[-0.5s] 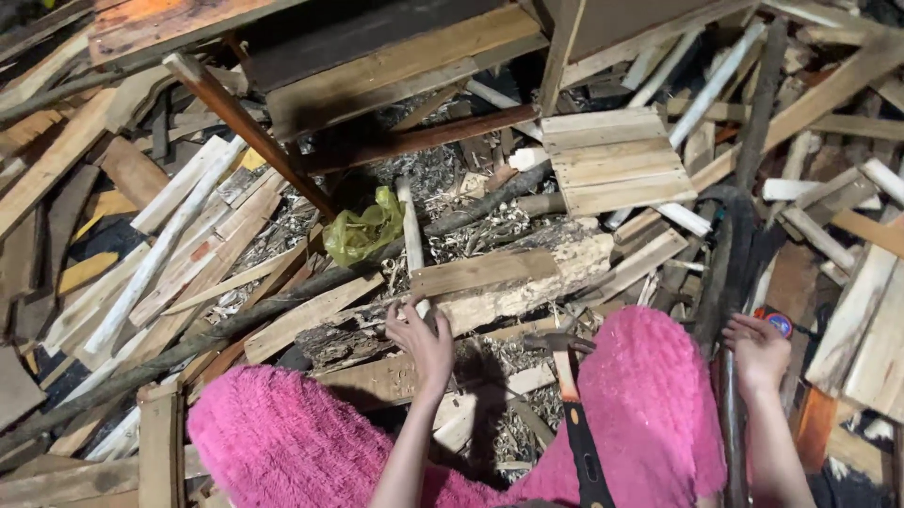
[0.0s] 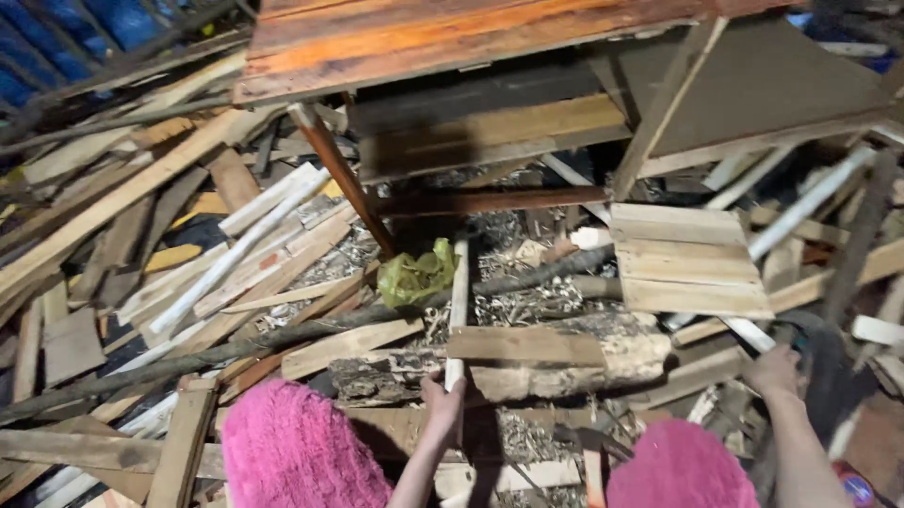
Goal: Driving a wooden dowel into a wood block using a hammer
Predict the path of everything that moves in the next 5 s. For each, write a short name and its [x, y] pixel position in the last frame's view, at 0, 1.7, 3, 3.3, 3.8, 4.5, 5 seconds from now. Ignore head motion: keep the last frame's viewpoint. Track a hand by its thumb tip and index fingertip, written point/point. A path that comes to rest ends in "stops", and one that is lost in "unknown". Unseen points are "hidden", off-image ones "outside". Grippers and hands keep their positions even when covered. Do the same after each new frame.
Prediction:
pale wooden dowel with attached brown slat: [473, 339] [447, 331] [464, 339] [467, 339] [470, 344] stops
plain pale wooden dowel: [749, 333] [641, 447] [459, 325] [472, 325] stops
square slatted wooden panel: [686, 260] [625, 278] [629, 264] stops
left hand: [458, 380]/[436, 373] [460, 368]/[471, 362] [487, 373]/[491, 378] [488, 373]/[492, 381] [500, 404]/[497, 397] [496, 408]/[493, 396] [496, 399]/[493, 394]
right hand: [741, 357]/[774, 358] outside [490, 414]/[493, 406] [497, 431]/[502, 420] [485, 423]/[484, 420] [468, 441]/[475, 425] [469, 430]/[474, 421]

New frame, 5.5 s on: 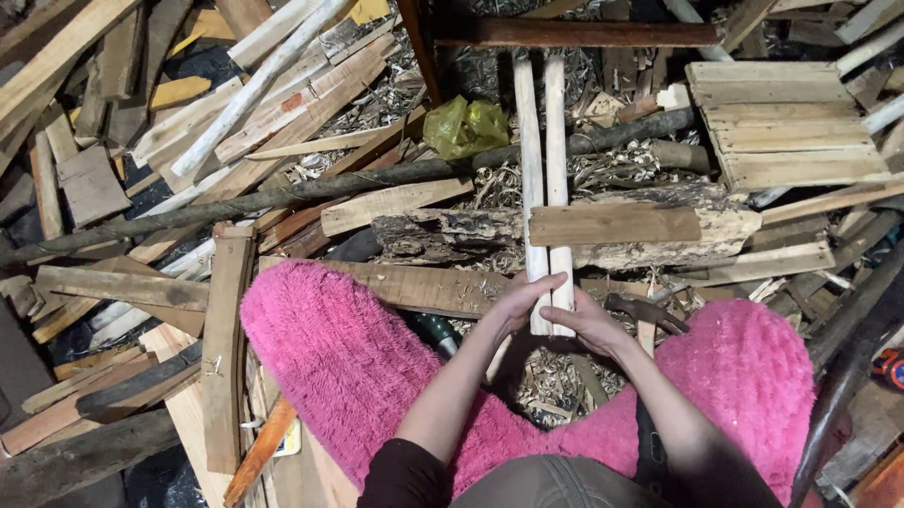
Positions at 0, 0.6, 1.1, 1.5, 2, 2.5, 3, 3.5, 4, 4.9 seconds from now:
pale wooden dowel with attached brown slat: [538, 222] [534, 225] [511, 210] [496, 210] [525, 220] [527, 221] [527, 225] stops
plain pale wooden dowel: [558, 195] [548, 195] [556, 185] [557, 186] [540, 196] [543, 194] [544, 197] [541, 198] [537, 195] [534, 189]
left hand: [567, 277]/[559, 276] [568, 274]/[561, 277] [534, 253]/[531, 254] [516, 259]/[519, 251] [555, 272]/[552, 269] [560, 278]/[552, 279] [561, 281]/[554, 281] [561, 278]/[557, 277] [558, 278]/[550, 278] [559, 279]/[549, 277]
right hand: [539, 311]/[543, 294] [533, 317]/[541, 299] [559, 284]/[565, 285] [562, 278]/[564, 281] [538, 305]/[538, 294] [530, 315]/[531, 302] [565, 271]/[549, 298] [588, 268]/[578, 258] [558, 252]/[553, 255] [553, 244]/[546, 247]

